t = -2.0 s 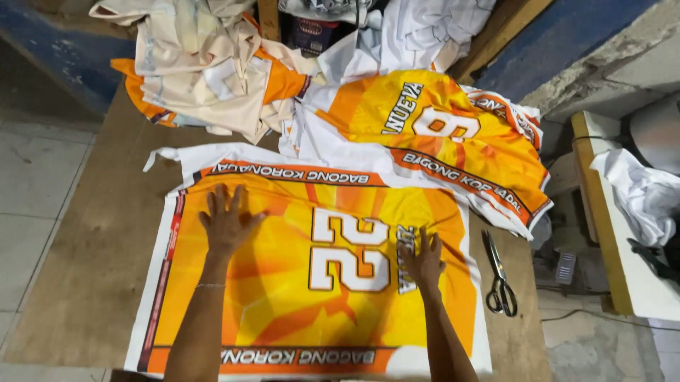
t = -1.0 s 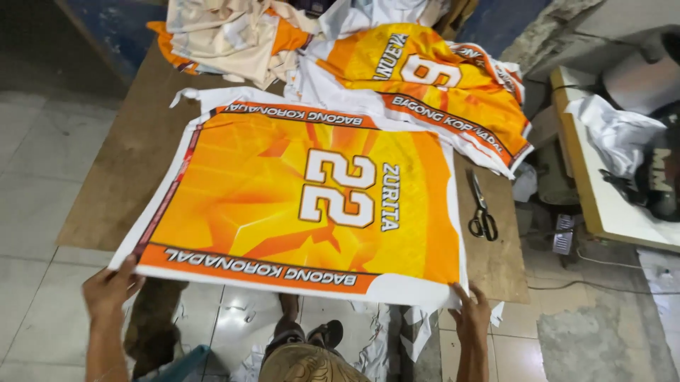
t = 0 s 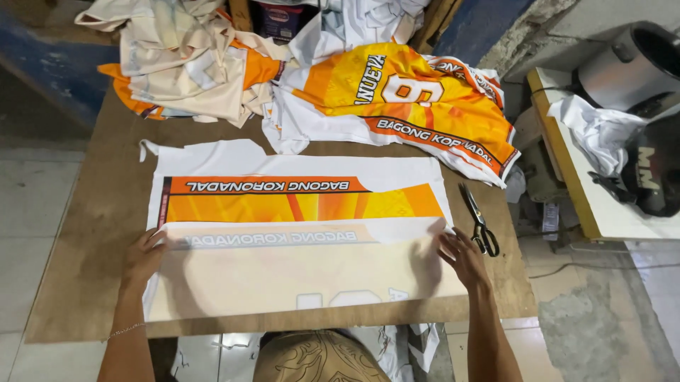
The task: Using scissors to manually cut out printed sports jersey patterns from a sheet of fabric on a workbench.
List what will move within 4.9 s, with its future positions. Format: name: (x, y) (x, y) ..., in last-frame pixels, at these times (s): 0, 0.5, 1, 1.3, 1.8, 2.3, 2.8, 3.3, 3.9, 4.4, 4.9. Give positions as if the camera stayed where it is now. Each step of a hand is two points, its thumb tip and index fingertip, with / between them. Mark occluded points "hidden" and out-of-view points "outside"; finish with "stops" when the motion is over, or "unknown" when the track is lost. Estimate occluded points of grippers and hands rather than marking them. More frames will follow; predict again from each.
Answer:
orange number 22 jersey panel: (300, 249) (298, 232) (301, 227) (297, 228) (301, 229) (301, 229) (303, 237) (307, 242) (305, 238) (300, 233) (285, 240)
left hand: (164, 249)/(161, 230) (168, 205)/(164, 193) (171, 193)/(166, 182) (164, 199)/(160, 191) (275, 209)/(262, 187) (230, 205)/(218, 183) (178, 198)/(177, 189) (162, 183)/(164, 171) (157, 194)/(159, 192) (156, 191)/(156, 190) (199, 191)/(183, 179)
right hand: (452, 239)/(452, 228) (436, 192)/(434, 186) (434, 177)/(431, 172) (428, 181)/(429, 175) (352, 210)/(358, 197) (343, 245)/(357, 224) (364, 216)/(377, 203) (373, 200)/(385, 190) (402, 197)/(404, 198) (404, 196)/(406, 198) (408, 205)/(414, 197)

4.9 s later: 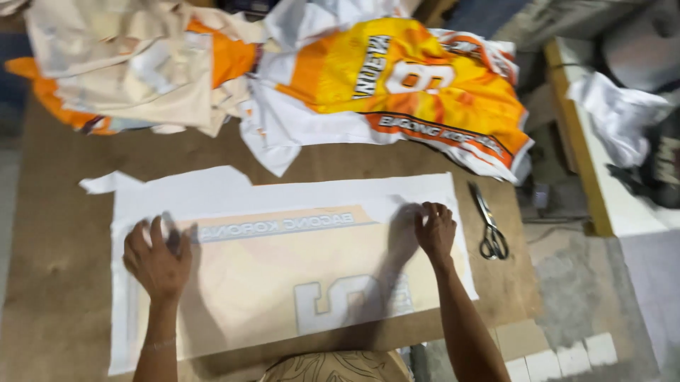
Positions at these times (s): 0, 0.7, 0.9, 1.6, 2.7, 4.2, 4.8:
orange number 22 jersey panel: (287, 276) (313, 278) (336, 282) (358, 267) stops
black-handled scissors: (489, 224) (489, 224) (489, 224) (489, 226) (482, 247) (464, 331) (470, 328)
left hand: (177, 231)/(155, 219) (355, 281)/(350, 252) (358, 286)/(351, 257) (417, 271)/(402, 244) (413, 197)/(411, 194) (450, 296)/(441, 262) (448, 298)/(439, 262)
right hand: (417, 215)/(423, 206) (461, 291)/(461, 292) (455, 292)/(453, 291) (493, 252)/(492, 247) (480, 279)/(489, 265) (459, 359)/(460, 349) (459, 352)/(465, 347)

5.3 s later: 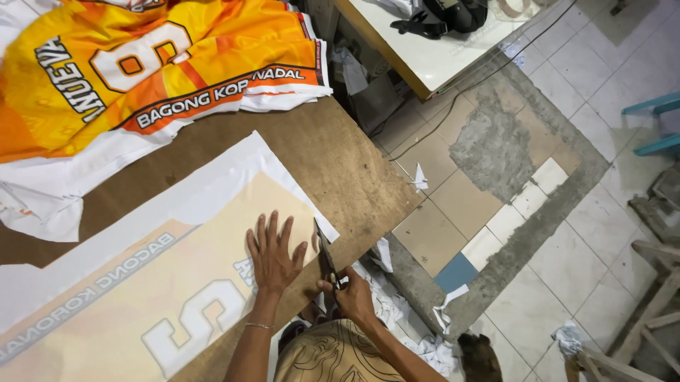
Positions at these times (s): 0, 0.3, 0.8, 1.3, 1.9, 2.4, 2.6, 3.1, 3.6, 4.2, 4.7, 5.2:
black-handled scissors: (327, 258) (320, 253) (317, 245) (332, 221) (319, 208) (306, 199) (297, 193) (293, 186) (289, 145) (279, 153) (262, 171) (248, 186)
left hand: (304, 242)/(291, 217) (305, 242)/(291, 217) (307, 244)/(290, 218) (310, 241)/(285, 213) (310, 241)/(285, 212) (307, 238)/(284, 209) (308, 239)/(285, 210) (308, 238)/(292, 211) (314, 209)/(289, 193) stops
right hand: (317, 281)/(335, 280) (307, 273)/(325, 275) (311, 266)/(324, 266) (347, 243)/(346, 231) (339, 226)/(334, 220) (309, 226)/(324, 213) (300, 219)/(315, 201) (293, 208)/(309, 200) (310, 149)/(304, 143) (299, 156)/(288, 147) (281, 175)/(274, 163) (270, 194)/(262, 177)

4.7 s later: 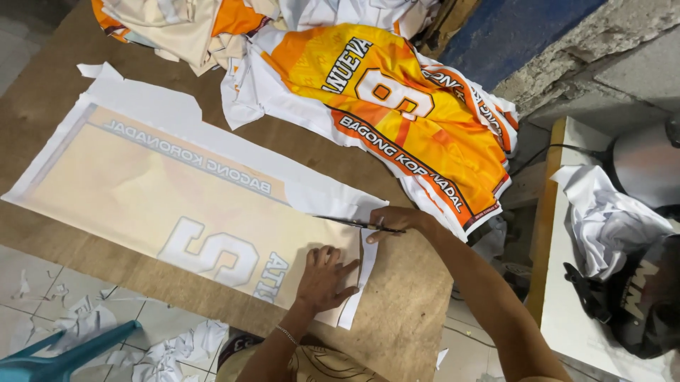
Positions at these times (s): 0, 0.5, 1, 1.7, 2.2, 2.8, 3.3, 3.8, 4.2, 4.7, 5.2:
black-handled scissors: (361, 225) (342, 222) (320, 230) (287, 222) (298, 211) (295, 184) (265, 174) (244, 169) (223, 158) (195, 147) (182, 140)
left hand: (357, 289)/(359, 262) (357, 294)/(358, 261) (262, 239)/(264, 229) (255, 243)/(260, 225) (260, 243)/(270, 222) (263, 242)/(270, 224) (263, 246)/(269, 227) (264, 251)/(273, 224) (131, 187)/(137, 180) (38, 189)/(23, 170) (39, 189)/(30, 173)
right hand: (368, 244)/(372, 229) (347, 246)/(355, 227) (317, 256)/(333, 246) (275, 243)/(289, 241) (281, 225)/(308, 218) (299, 206)/(313, 195) (269, 197)/(286, 183) (245, 191)/(264, 175) (222, 182)/(244, 165) (194, 171)/(215, 156) (182, 163)/(202, 147)

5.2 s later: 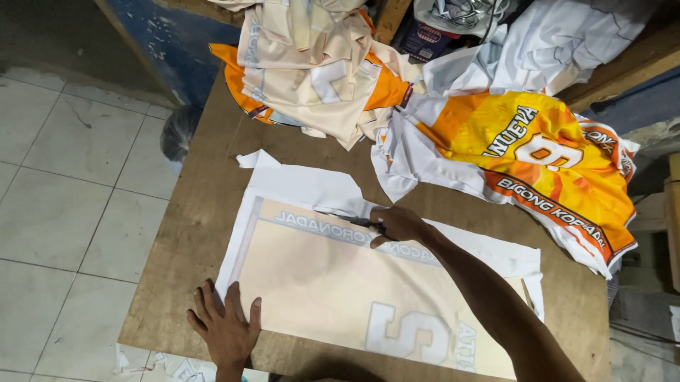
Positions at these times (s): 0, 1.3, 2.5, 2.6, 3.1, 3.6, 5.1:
orange number 22 jersey panel: (361, 292) (361, 292) (361, 292) (361, 292) (407, 297) (400, 297) (401, 296)
black-handled scissors: (359, 222) (290, 204) (432, 307) (442, 298) outside outside (293, 336)
long white fabric offcut: hidden (441, 241) (207, 321) (131, 372) hidden hidden hidden
left hand: (258, 302)/(235, 284) (293, 268)/(279, 246) (238, 370)/(231, 357) (248, 374)/(241, 357) (287, 362)/(286, 340) (285, 343)/(272, 338) (286, 346)/(271, 334)
right hand: (370, 248)/(378, 226) (298, 234)/(314, 212) (422, 329)/(436, 323) (440, 324)/(450, 314) outside outside (283, 346)/(286, 355)

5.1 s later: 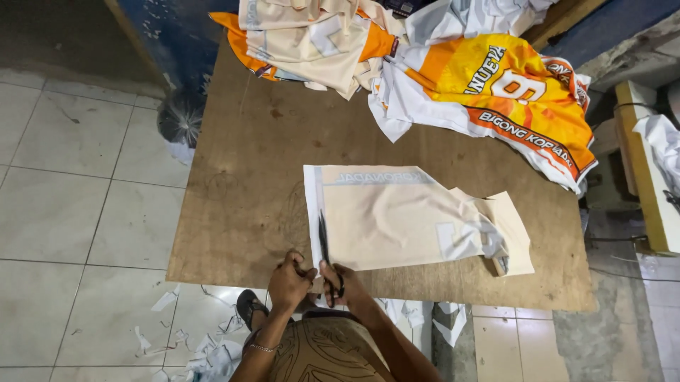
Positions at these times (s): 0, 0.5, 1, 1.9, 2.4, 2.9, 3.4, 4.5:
orange number 22 jersey panel: (409, 221) (413, 219) (416, 219) (452, 239) (476, 216) outside (360, 14) (360, 14)
black-handled scissors: (325, 253) (326, 221) (328, 202) (469, 287) (546, 271) (526, 256) (540, 272) outside
orange number 6 jersey panel: (494, 101) (494, 101) (494, 101) (494, 101) (494, 101) (494, 101) (490, 102) (563, 206)
left hand: (317, 269)/(302, 262) (315, 270)/(304, 264) (314, 273)/(320, 251) (425, 325)/(442, 291) (484, 252)/(500, 237) outside (468, 125)/(476, 110) (617, 249)/(613, 256)
right hand: (319, 258)/(319, 273) (320, 226)/(323, 245) (322, 202)/(324, 221) (463, 299)/(465, 292) (540, 275)/(533, 275) (520, 262)/(516, 264) (536, 279)/(536, 280) (624, 267)/(597, 207)

